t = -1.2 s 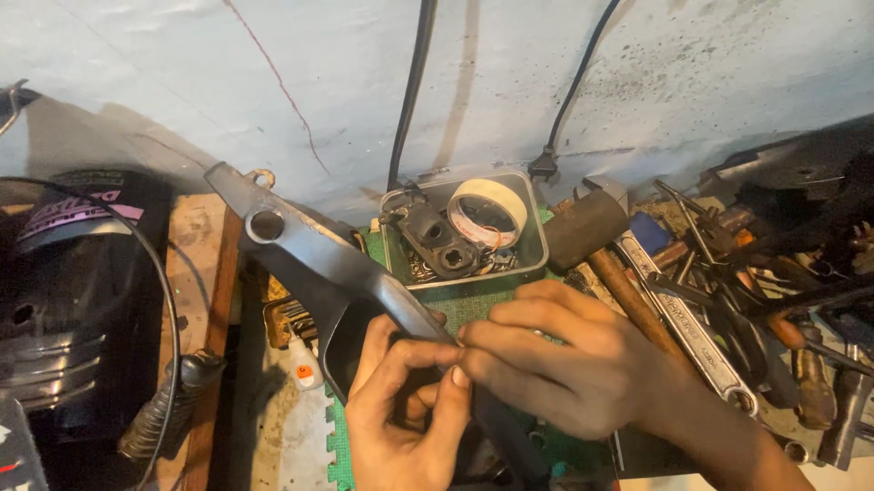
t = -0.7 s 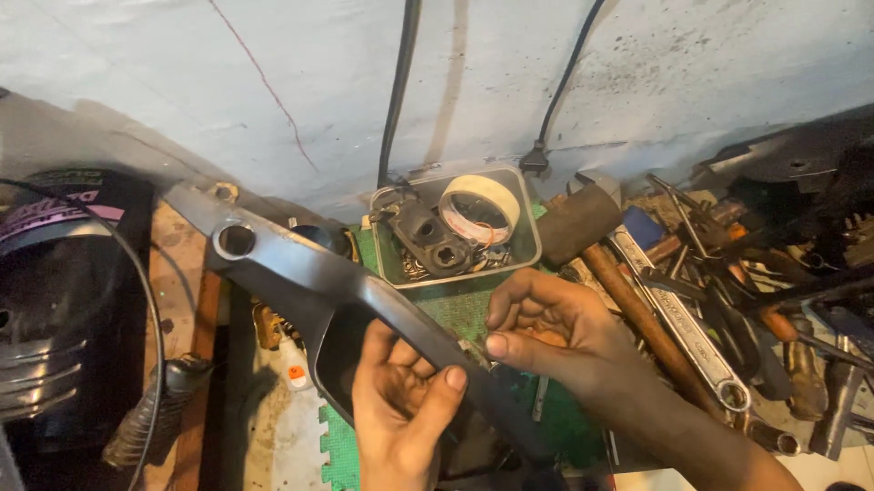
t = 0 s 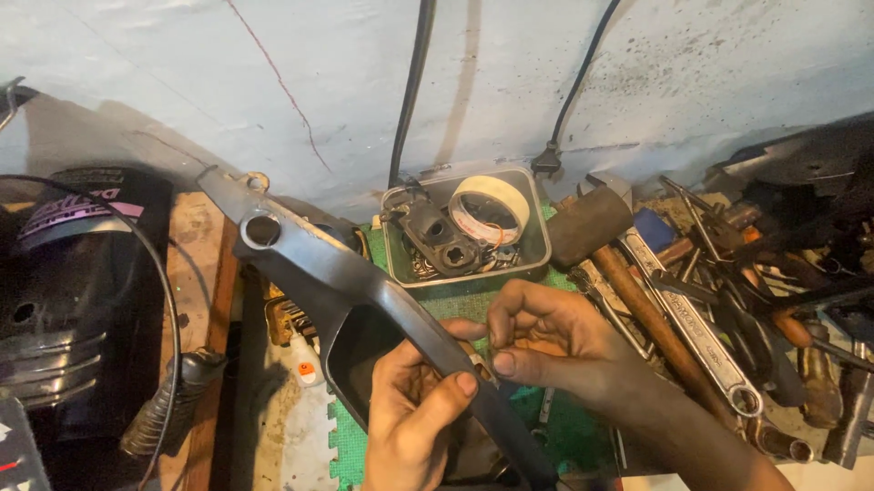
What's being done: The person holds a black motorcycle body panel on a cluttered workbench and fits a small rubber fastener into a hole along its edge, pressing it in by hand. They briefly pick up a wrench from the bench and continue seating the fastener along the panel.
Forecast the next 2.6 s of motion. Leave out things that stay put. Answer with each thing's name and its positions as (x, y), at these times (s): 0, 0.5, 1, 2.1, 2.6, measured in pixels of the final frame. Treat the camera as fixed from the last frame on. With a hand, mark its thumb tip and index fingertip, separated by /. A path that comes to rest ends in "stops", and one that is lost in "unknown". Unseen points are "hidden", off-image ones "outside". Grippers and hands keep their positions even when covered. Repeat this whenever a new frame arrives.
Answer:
black motorcycle body panel: (392, 296) (381, 303) (353, 310) (393, 293) (377, 318)
small fastener: (483, 367) hidden hidden (493, 344) hidden
left hand: (466, 379)/(472, 332) (471, 358)/(468, 346) (451, 347)/(452, 330) (475, 362)/(485, 330) (480, 360)/(478, 344)
right hand: (500, 354)/(504, 338) (487, 370)/(495, 349) (477, 373)/(474, 353) (512, 342)/(510, 346) (496, 365)/(499, 357)

